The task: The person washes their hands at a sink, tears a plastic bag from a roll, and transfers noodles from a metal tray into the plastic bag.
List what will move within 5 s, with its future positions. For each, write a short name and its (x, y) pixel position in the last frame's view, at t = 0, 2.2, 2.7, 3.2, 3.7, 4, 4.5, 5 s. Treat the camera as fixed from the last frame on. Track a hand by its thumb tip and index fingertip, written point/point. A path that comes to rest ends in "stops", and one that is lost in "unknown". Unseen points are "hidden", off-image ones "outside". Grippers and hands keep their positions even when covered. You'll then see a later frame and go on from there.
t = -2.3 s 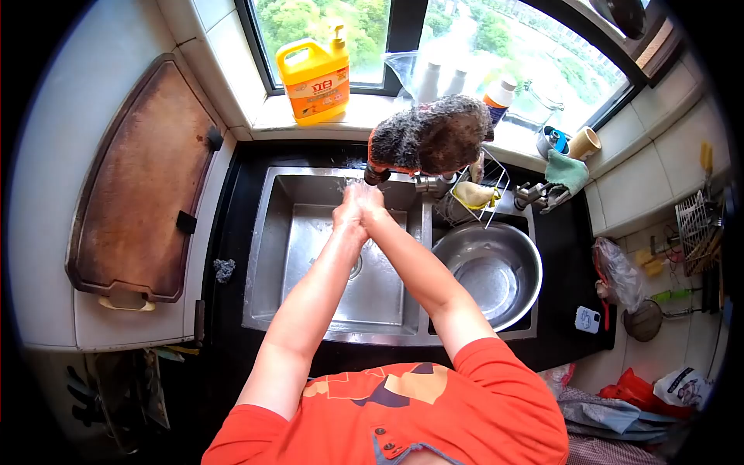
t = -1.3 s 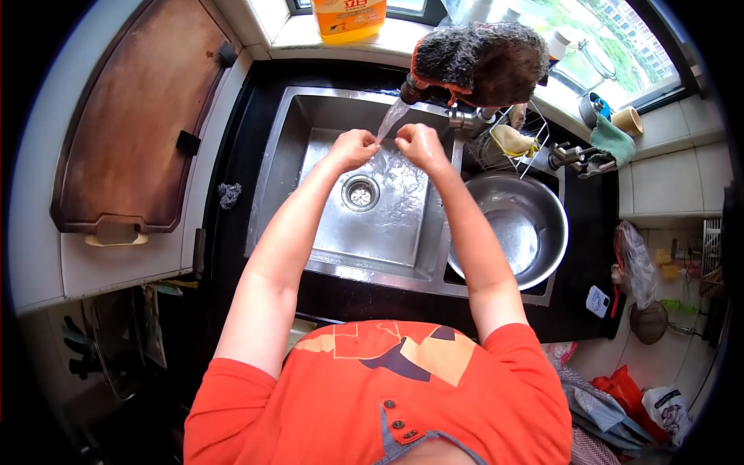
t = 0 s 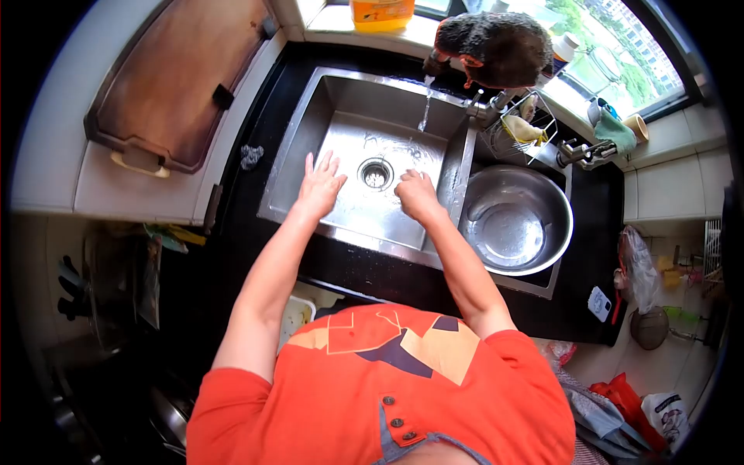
left hand: (349, 158)/(350, 149) (446, 391)/(463, 382) (455, 407)/(461, 404) (455, 431)/(458, 428) outside outside outside outside
right hand: (385, 191)/(386, 181) (461, 416)/(462, 413) (439, 455)/(438, 455) outside outside outside outside outside

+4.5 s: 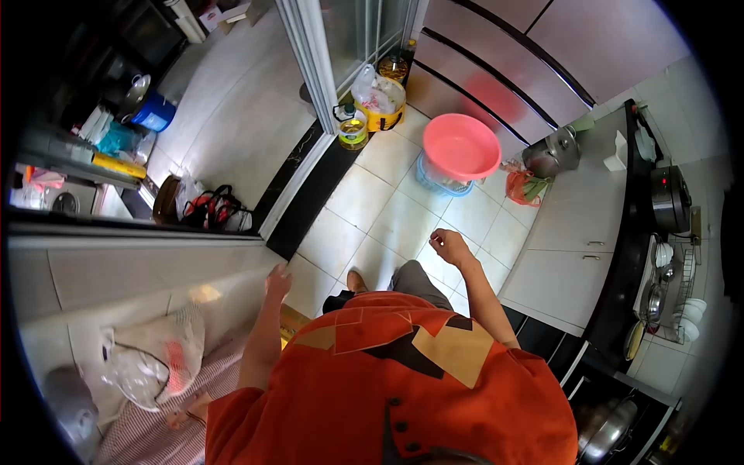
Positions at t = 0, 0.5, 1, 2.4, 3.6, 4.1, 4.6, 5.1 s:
clear plastic bag with yellow smiley print: hidden hidden hidden (390, 92) (419, 79) (383, 66) (357, 69) (358, 77)
crumpled translucent white plastic bag: hidden hidden hidden hidden hidden (395, 51) (403, 54) (403, 77)
left hand: (291, 274)/(283, 265) (338, 177)/(328, 163) (359, 123)/(351, 112) (367, 109)/(365, 103) (390, 82)/(386, 76) (384, 70)/(384, 68) (354, 70)/(355, 74) (354, 81)/(359, 83)
right hand: (431, 243)/(433, 240) (435, 147)/(435, 148) (422, 112)/(423, 114) (397, 97)/(399, 94) (433, 82)/(433, 84) (396, 70)/(404, 67) (419, 66)/(416, 65) (422, 88)/(417, 90)

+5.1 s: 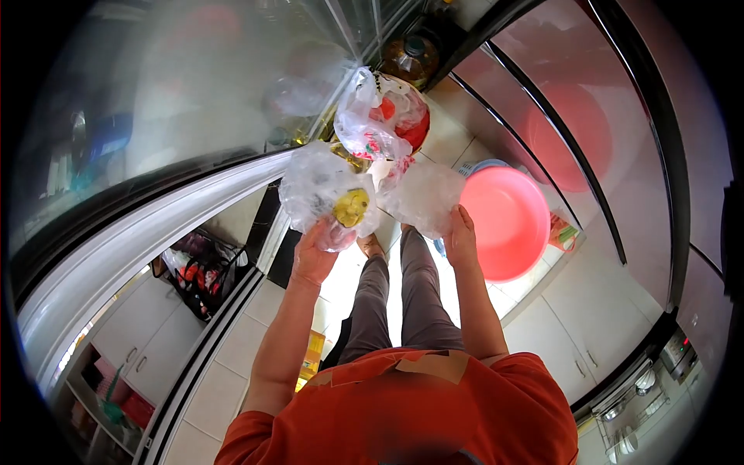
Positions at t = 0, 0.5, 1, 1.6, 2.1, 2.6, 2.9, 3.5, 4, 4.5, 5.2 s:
clear plastic bag with yellow smiley print: (328, 195) (325, 182) (314, 182) (320, 176) (374, 109) (397, 107) (385, 100) (357, 132) (275, 293) (221, 369) (359, 123)
crumpled translucent white plastic bag: (421, 194) (458, 153) (399, 116) (388, 111) hidden hidden hidden hidden hidden hidden hidden
left hand: (319, 220)/(331, 209) (319, 220)/(329, 198) (310, 226)/(325, 213) (339, 210)/(340, 197) (345, 206)/(338, 189) (355, 216)/(356, 207) (352, 230)/(354, 222) (334, 245)/(340, 240) (250, 275)/(249, 270) (244, 301)/(247, 290) (333, 260)/(340, 256)
right hand: (456, 208)/(447, 202) (485, 180)/(477, 177) (406, 127)/(410, 121) (381, 161)/(385, 133) (386, 146)/(382, 131) (395, 143)/(394, 135) (384, 144)/(382, 120) (400, 142)/(398, 139) (435, 180)/(414, 170) (322, 341)/(299, 263) (387, 149)/(386, 130)

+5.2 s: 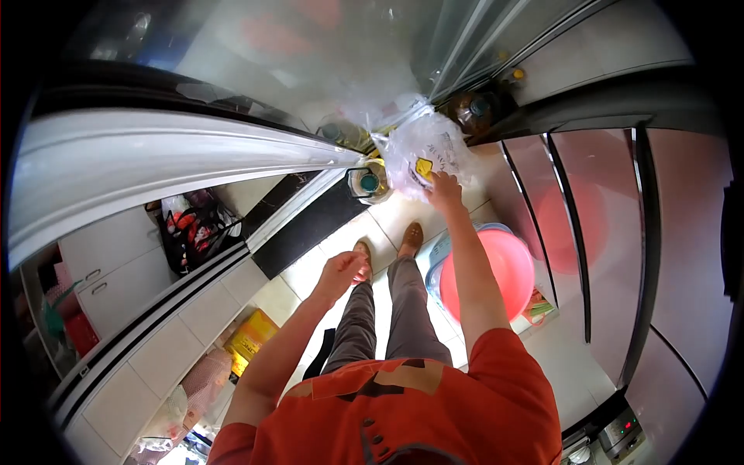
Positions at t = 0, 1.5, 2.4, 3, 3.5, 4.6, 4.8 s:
clear plastic bag with yellow smiley print: (425, 155) (217, 324) hidden hidden hidden hidden hidden
left hand: (362, 258)/(367, 258) (171, 321)/(175, 321) (87, 152)/(92, 149) (110, 12)/(114, 11) unknown
right hand: (430, 184)/(436, 168) (166, 296)/(166, 286) (95, 110)/(103, 103) outside unknown

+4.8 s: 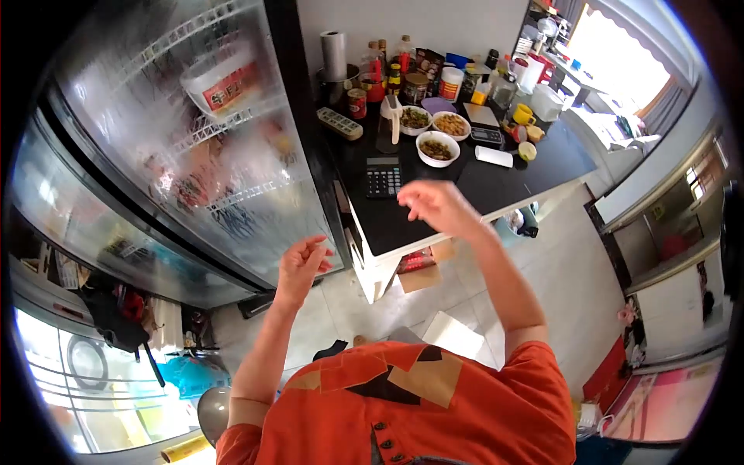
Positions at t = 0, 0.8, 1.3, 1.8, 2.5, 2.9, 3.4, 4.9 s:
white roll of plastic bags: (334, 56) (335, 51) (335, 53) (365, 20) (407, 171) (408, 163) (416, 153) (435, 172)
left hand: (321, 248)/(323, 238) (369, 128)/(360, 107) (369, 141)/(360, 122) (395, 170)/(390, 146) (372, 267)/(367, 238) (410, 169)/(400, 131) (439, 152)/(413, 135) (456, 169)/(433, 158)
right hand: (409, 200)/(402, 199) (338, 41)/(339, 28) (327, 47)/(330, 35) outside (409, 157)/(417, 136) (412, 164)/(415, 121) (424, 159)/(414, 136) (467, 151)/(456, 149)

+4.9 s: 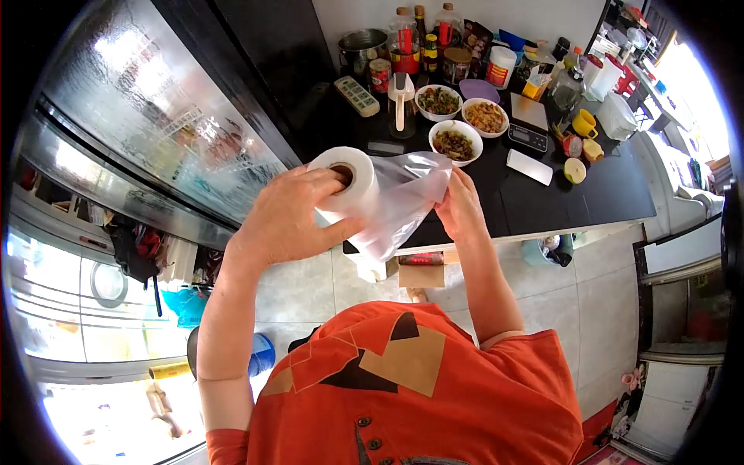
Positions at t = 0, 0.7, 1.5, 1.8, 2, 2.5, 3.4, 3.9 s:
white roll of plastic bags: (355, 203) (342, 211) (338, 215) (332, 215) (333, 223) (315, 253) (307, 11) outside
new clear plastic food bag: (409, 192) (394, 209) (426, 244) (480, 229) (459, 237) (385, 251) (332, 75) outside
left hand: (359, 215)/(341, 190) (322, 209)/(318, 180) (338, 190)/(309, 190) (330, 205)/(306, 189) (338, 233)/(316, 203) (330, 276)/(290, 238) (288, 42)/(237, 28) (300, 39)/(293, 32)
right hand: (444, 168)/(430, 163) (424, 197)/(419, 197) (483, 231)/(483, 241) (544, 245)/(547, 246) (474, 240)/(484, 237) (341, 274)/(308, 233) (310, 31)/outside outside

